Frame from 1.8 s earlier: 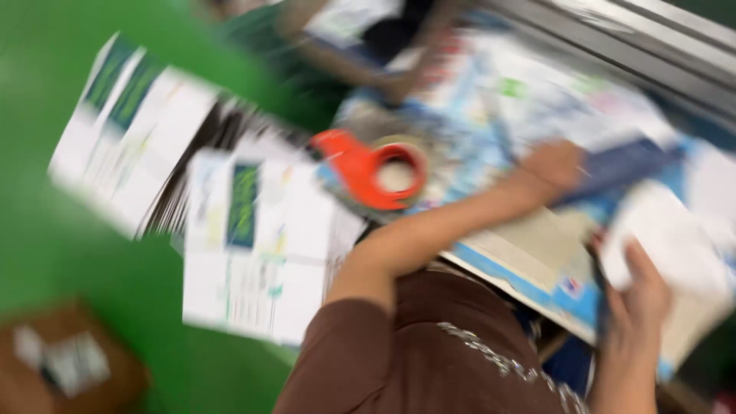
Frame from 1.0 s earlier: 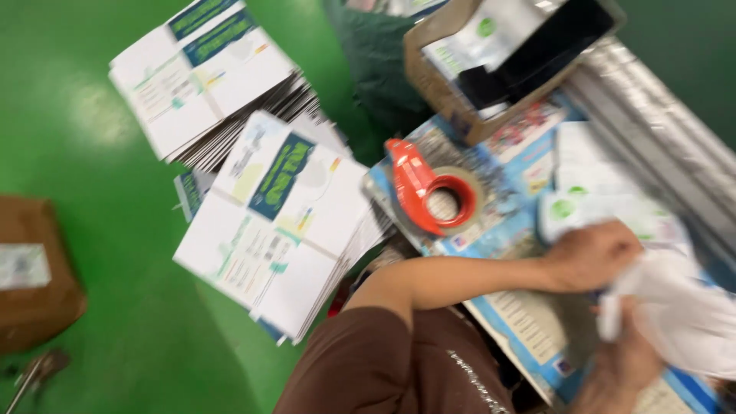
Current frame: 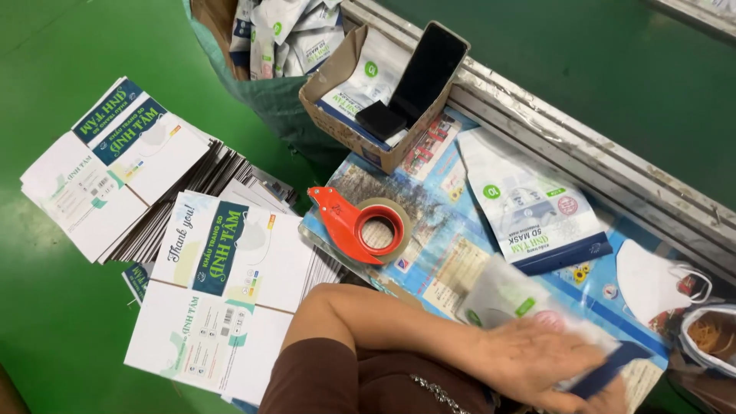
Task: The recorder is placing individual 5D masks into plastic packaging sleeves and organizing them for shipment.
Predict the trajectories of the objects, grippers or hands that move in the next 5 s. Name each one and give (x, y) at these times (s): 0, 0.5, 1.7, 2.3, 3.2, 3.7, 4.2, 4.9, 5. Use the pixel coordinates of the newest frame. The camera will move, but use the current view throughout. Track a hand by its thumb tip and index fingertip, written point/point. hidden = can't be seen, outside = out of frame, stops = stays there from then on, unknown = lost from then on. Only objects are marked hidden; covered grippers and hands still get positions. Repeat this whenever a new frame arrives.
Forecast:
white and navy mask pouch: (546, 334) (562, 395) (553, 359) (485, 68) hidden hidden hidden hidden hidden
left hand: (573, 399)/(588, 361) (587, 412)/(578, 396) (584, 340)/(579, 329) (432, 88)/(434, 94) (518, 341)/(521, 338) (522, 344)/(524, 343) stops

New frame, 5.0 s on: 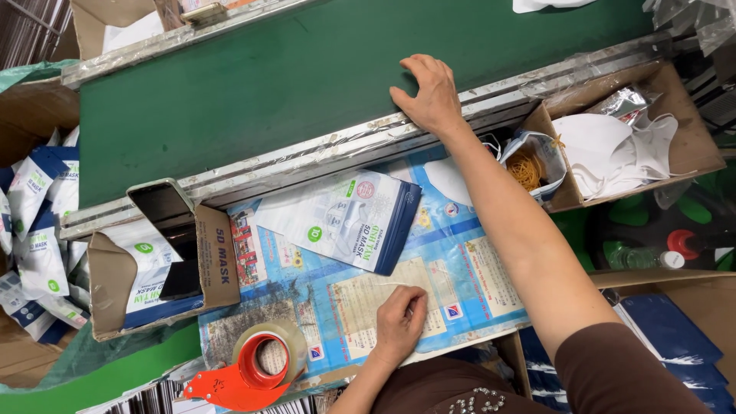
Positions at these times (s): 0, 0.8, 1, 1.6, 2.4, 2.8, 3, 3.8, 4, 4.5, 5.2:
stack of white masks: (552, 5) (552, 5) (552, 5) (426, 13) (382, 306) (381, 301) (401, 324) (448, 243) (446, 226) (413, 232) (397, 295)
white and navy mask pouch: (347, 220) (347, 220) (347, 220) (347, 220) (347, 220) (347, 220) (347, 220) (347, 220) (336, 217) (346, 224) (360, 243)
left hand: (424, 298)/(423, 296) (424, 299)/(423, 295) (420, 297)/(419, 293) (416, 295)/(415, 293) (385, 310)/(376, 277) (404, 323)/(385, 287) (415, 339)/(404, 309) (384, 266)/(379, 250) (383, 243)/(380, 231) (379, 246)/(377, 239) (402, 287)/(384, 269)
right hand: (395, 91)/(404, 64) (394, 95)/(402, 64) (391, 95)/(388, 45) (452, 31)/(446, 21) (416, 312)/(403, 277) (413, 316)/(403, 278) (417, 324)/(406, 277) (431, 258)/(425, 239) (435, 235)/(428, 224) (409, 249)/(406, 226) (404, 290)/(402, 260)

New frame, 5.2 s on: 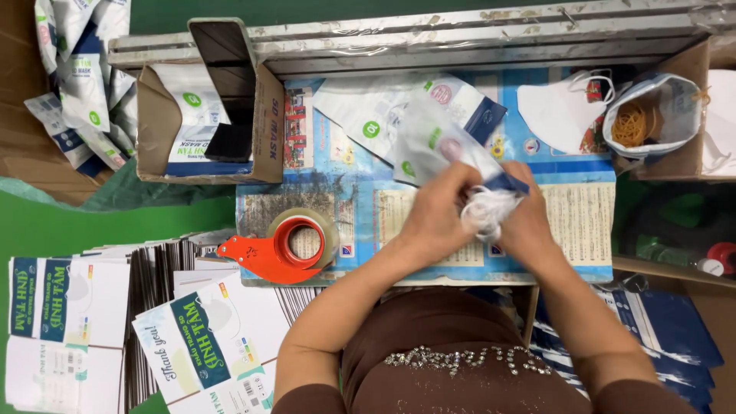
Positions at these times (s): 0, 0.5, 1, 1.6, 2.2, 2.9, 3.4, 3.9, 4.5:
white and navy mask pouch: (446, 149) (485, 211) (497, 271) (516, 265) (513, 268) (161, 52) hidden hidden hidden
left hand: (488, 206)/(474, 182) (528, 245)/(521, 194) (542, 262)/(527, 249) (534, 256)/(526, 248) (529, 258)/(519, 247) (171, 86)/(176, 77) (499, 222)/(501, 215) (492, 230)/(494, 225) (501, 232)/(502, 228)
right hand: (472, 213)/(483, 182) (509, 223)/(509, 220) (512, 242)/(526, 190) (529, 258)/(529, 252) (529, 263)/(524, 253) (603, 207)/(594, 220) (574, 1)/outside outside outside

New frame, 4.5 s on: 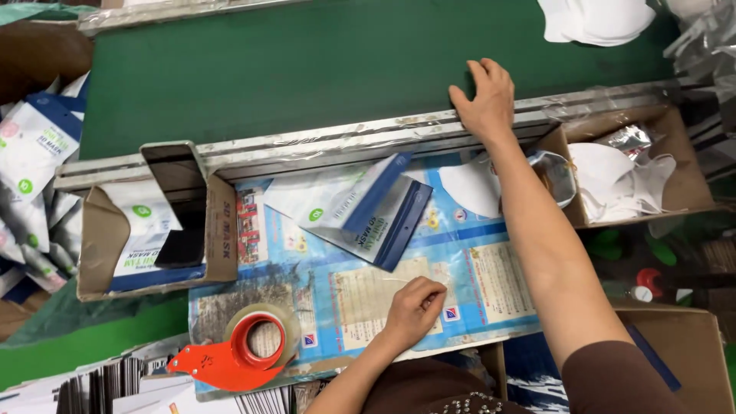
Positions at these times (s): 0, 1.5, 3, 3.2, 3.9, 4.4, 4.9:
stack of white masks: (598, 21) (598, 21) (455, 312) (426, 320) (440, 346) (443, 242) (448, 251)
left hand: (443, 295)/(443, 291) (442, 290)/(443, 287) (395, 325)/(396, 286) (404, 352)/(406, 305) (406, 341)/(420, 317) (272, 230)/(278, 219) (293, 220)/(294, 217)
right hand: (454, 89)/(472, 62) (423, 82)/(442, 19) (473, 325)/(448, 279) (449, 319)/(439, 292) (427, 335)/(408, 289) (418, 265)/(412, 250) (413, 272)/(412, 251)

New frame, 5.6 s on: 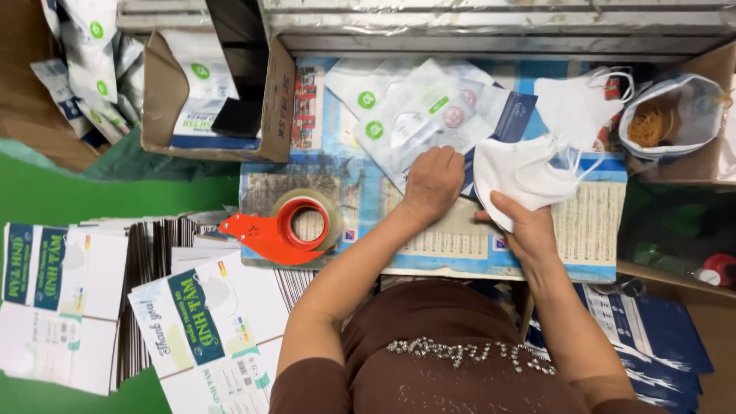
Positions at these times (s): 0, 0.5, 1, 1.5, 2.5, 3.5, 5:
stack of white masks: (526, 175) (550, 177) (555, 195) (539, 199) hidden hidden hidden
white and navy mask pouch: (423, 121) (439, 134) (462, 138) (470, 117) (492, 236) (508, 268) hidden
white and navy mask pouch: hidden hidden hidden hidden (448, 151) (448, 151) (406, 157)
left hand: (460, 168)/(458, 169) (486, 177)/(483, 178) (506, 159)/(499, 159) (511, 160)/(503, 159) (527, 268)/(522, 225) (533, 264)/(523, 252) (428, 221)/(438, 178)
right hand: (496, 196)/(503, 171) (513, 199)/(514, 179) (519, 203)/(525, 187) (513, 209)/(500, 190) (507, 260)/(500, 240) (533, 262)/(528, 248) (600, 34)/(620, 9)

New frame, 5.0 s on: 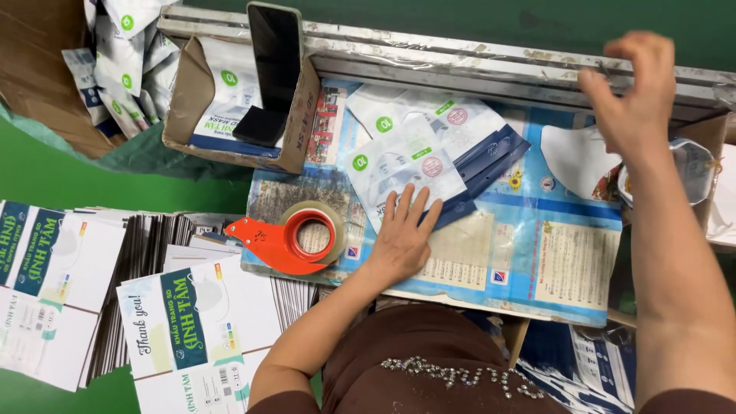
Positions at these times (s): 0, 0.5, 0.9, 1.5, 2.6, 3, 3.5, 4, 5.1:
stack of white masks: hidden hidden outside outside (517, 277) (472, 280) (478, 271) (524, 213) (475, 279)
white and navy mask pouch: (408, 178) (425, 138) (425, 143) (425, 143) (425, 143) (425, 143) (425, 143) (422, 143) (442, 197)
left hand: (424, 242)/(437, 202) (443, 172)/(457, 145) (490, 202)/(483, 162) (482, 198)/(477, 163) (439, 266)/(461, 235) (459, 289)/(470, 260) (462, 245)/(473, 234) (433, 178)/(437, 174) (474, 245)/(464, 220)
right hand: (595, 87)/(613, 67) (582, 61)/(598, 48) (583, 52)/(618, 24) outside (509, 291)/(508, 253) (469, 286)/(479, 249) (474, 279)/(475, 233) (490, 222)/(485, 208) (471, 257)/(484, 228)

